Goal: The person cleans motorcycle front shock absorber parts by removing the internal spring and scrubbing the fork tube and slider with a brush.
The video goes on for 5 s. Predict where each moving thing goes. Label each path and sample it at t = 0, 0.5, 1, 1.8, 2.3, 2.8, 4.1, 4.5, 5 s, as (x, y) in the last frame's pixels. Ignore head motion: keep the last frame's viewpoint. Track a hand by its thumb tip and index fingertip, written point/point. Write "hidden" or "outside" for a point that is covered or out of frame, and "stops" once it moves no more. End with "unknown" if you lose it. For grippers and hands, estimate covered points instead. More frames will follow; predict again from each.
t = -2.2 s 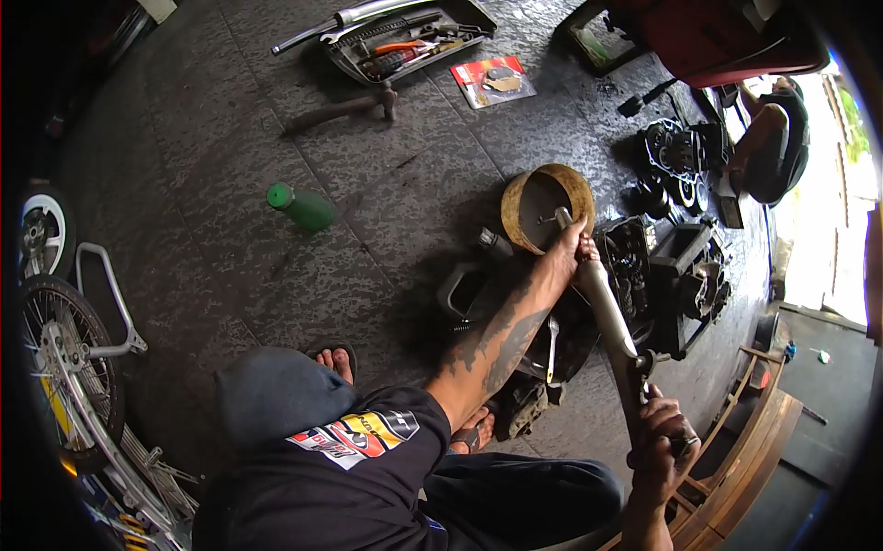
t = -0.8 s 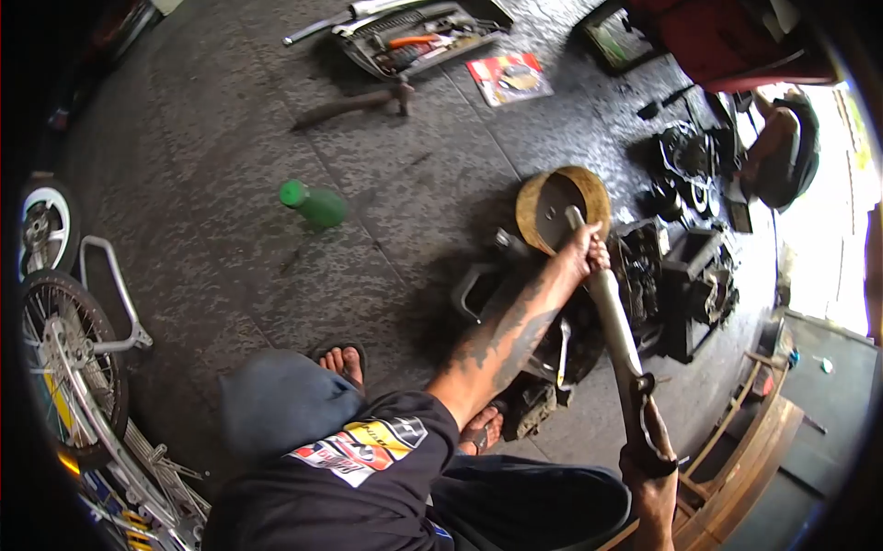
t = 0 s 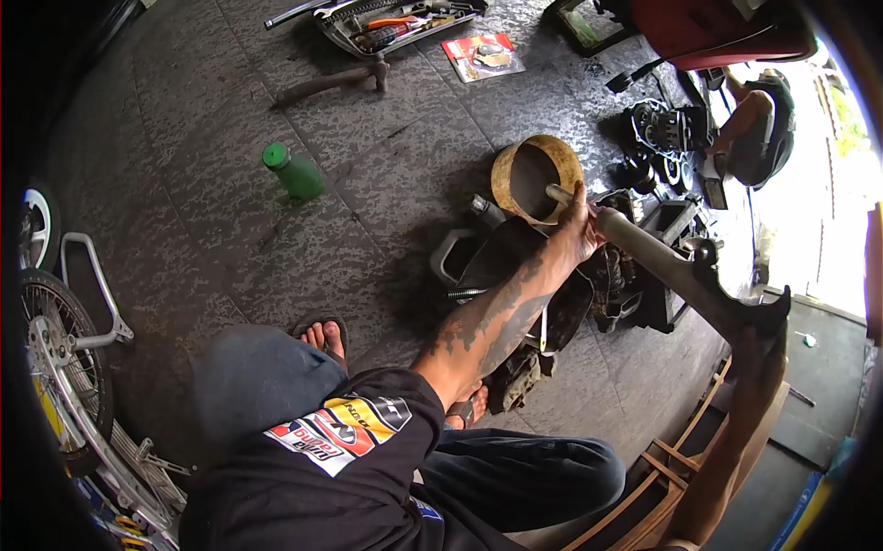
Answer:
silver motorcycle fork leg: (660, 262) (650, 272) (620, 330) (573, 312) (567, 308) (610, 311) (585, 303) (584, 308) (594, 321)
long metal coil spring: (469, 292) (469, 292) (469, 292) (469, 292) (469, 292) (541, 311) (502, 319) stops
left hand: (581, 181)/(601, 202) (599, 211)/(597, 209) (541, 266)/(550, 278) (515, 267)/(544, 273) (503, 270)/(536, 278) (504, 295)/(500, 277) (539, 289)/(541, 280) (526, 296)/(535, 292) (528, 294)/(529, 287)
right hand: (752, 332)/(772, 301) (732, 354)/(749, 328) (702, 381)/(726, 348) (627, 340)/(660, 309) (620, 338)/(649, 316) (626, 308)/(642, 294) (661, 334)/(636, 306) (679, 362)/(651, 326) (691, 389)/(670, 344)

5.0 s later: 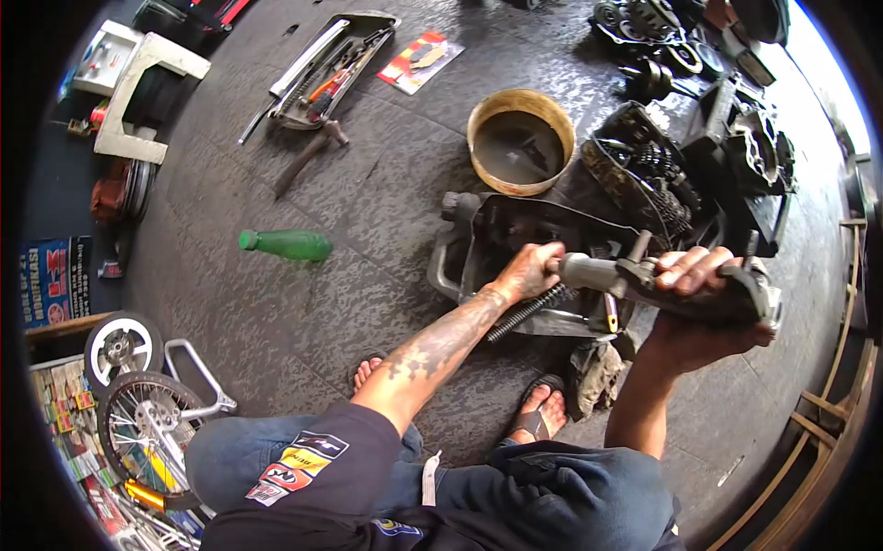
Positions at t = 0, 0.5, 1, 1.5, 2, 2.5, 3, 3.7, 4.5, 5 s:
silver motorcycle fork leg: (621, 278) (602, 271) (594, 274) (612, 267) (579, 265) (608, 269) (593, 272) (590, 273) (581, 277) (617, 275)
right hand: (777, 349)/(717, 275) (690, 342)/(648, 248) (651, 332)/(615, 252) (750, 334)/(680, 240) (704, 335)/(635, 245) (776, 365)/(673, 263) (733, 375)/(648, 264) (737, 343)/(657, 261) (701, 351)/(634, 268) (780, 339)/(681, 259)

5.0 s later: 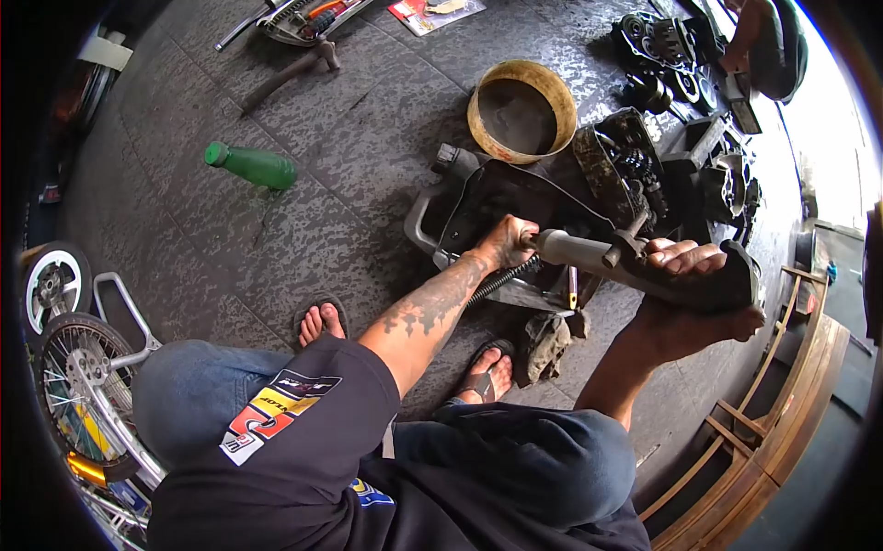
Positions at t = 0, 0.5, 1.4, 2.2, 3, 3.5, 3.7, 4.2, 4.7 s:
silver motorcycle fork leg: (607, 259) (574, 256) (588, 267) (605, 273) (576, 258) (609, 274) (616, 275) (696, 308) (717, 359)
left hand: (536, 247)/(531, 243) (536, 251)/(538, 246) (535, 255)/(533, 249) (534, 251)/(528, 246) (535, 258)/(541, 253) (536, 252)/(529, 247) (535, 249)/(536, 243) (550, 253)/(571, 215) (530, 235)/(565, 211)
right hand: (757, 338)/(693, 262) (695, 324)/(650, 250) (716, 354)/(677, 276) (749, 367)/(699, 292) (689, 325)/(657, 261) (756, 362)/(707, 297) (760, 374)/(717, 307) (803, 433)/(804, 361) (799, 446)/(807, 371)

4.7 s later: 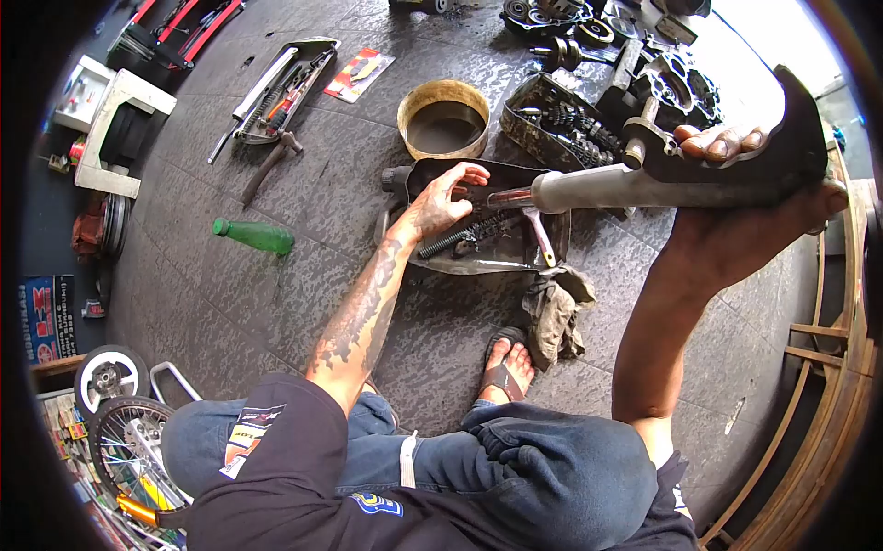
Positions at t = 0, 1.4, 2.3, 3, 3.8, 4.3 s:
silver motorcycle fork leg: (621, 186) (530, 178) (522, 184) (543, 207) (580, 201) (519, 144)
left hand: (463, 207)/(487, 176) (512, 207)/(503, 191) (507, 208)/(500, 202) (522, 229)/(511, 223) (521, 227)/(513, 211) (418, 153)/(439, 178)
right hand: (840, 225)/(760, 121) (716, 128)/(569, 101) (682, 159)/(618, 126) (659, 170)/(652, 166) (862, 270)/(739, 132) (654, 72)/(597, 68)

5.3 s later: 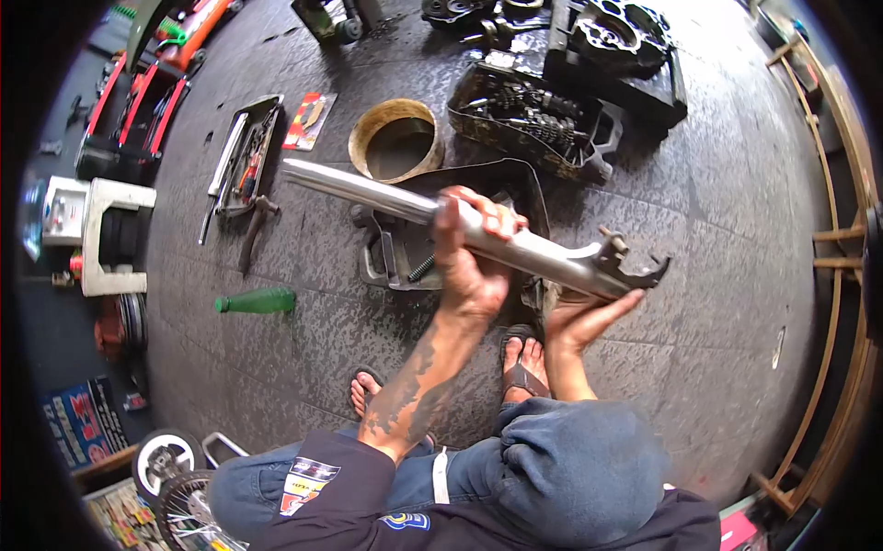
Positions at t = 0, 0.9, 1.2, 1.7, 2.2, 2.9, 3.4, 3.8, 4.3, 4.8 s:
silver motorcycle fork leg: (490, 238) (351, 199) (357, 189) (370, 196) (376, 195) (375, 189) stops
pink and yellow handled brush: hidden (495, 219) (482, 213) (487, 212) (489, 214) (509, 210) (535, 232) (524, 245) (524, 245) (523, 238)
left hand: (441, 201)/(474, 201) (353, 163)/(343, 160) (374, 171)/(361, 168) (392, 181)/(377, 180) (403, 180)/(387, 178) (405, 174)/(384, 171) (413, 181)/(387, 174) stops
right hand: (643, 297)/(612, 253) (507, 247)/(494, 228) (473, 229)/(483, 217) (471, 213)/(480, 203) (490, 215)/(494, 204) (528, 218)/(526, 212) (555, 231)/(567, 220) (572, 233)/(566, 227) (485, 265)/(483, 284) (530, 228)/(518, 243)

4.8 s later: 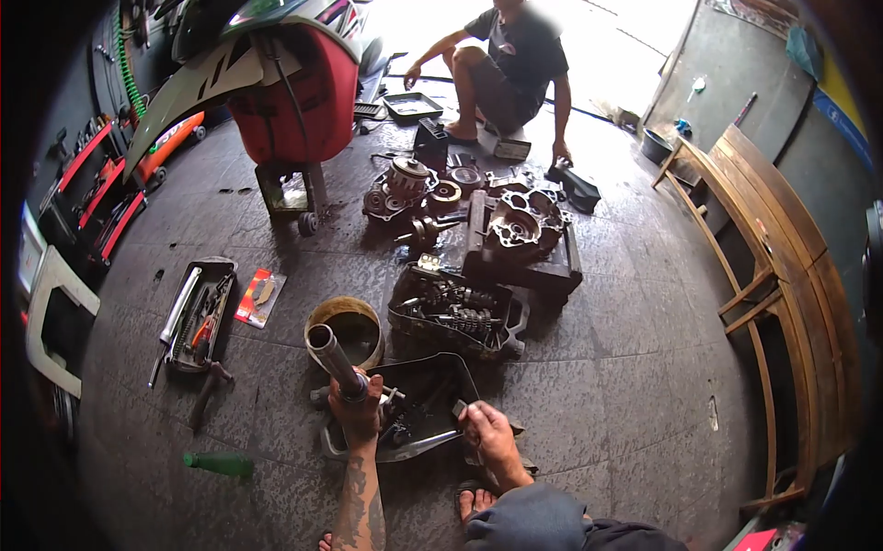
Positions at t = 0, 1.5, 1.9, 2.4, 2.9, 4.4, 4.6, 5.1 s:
pink and yellow handled brush: (465, 415) (470, 420) (470, 420) (470, 420) (470, 420) (460, 411) (449, 400) (462, 400)
right hand: (471, 407)/(464, 419) (601, 373)/(629, 314) (595, 401)/(618, 350) (597, 384)/(615, 338) (531, 404)/(524, 373) (452, 415)/(455, 404) (446, 405)/(450, 395) (457, 403)/(456, 394)

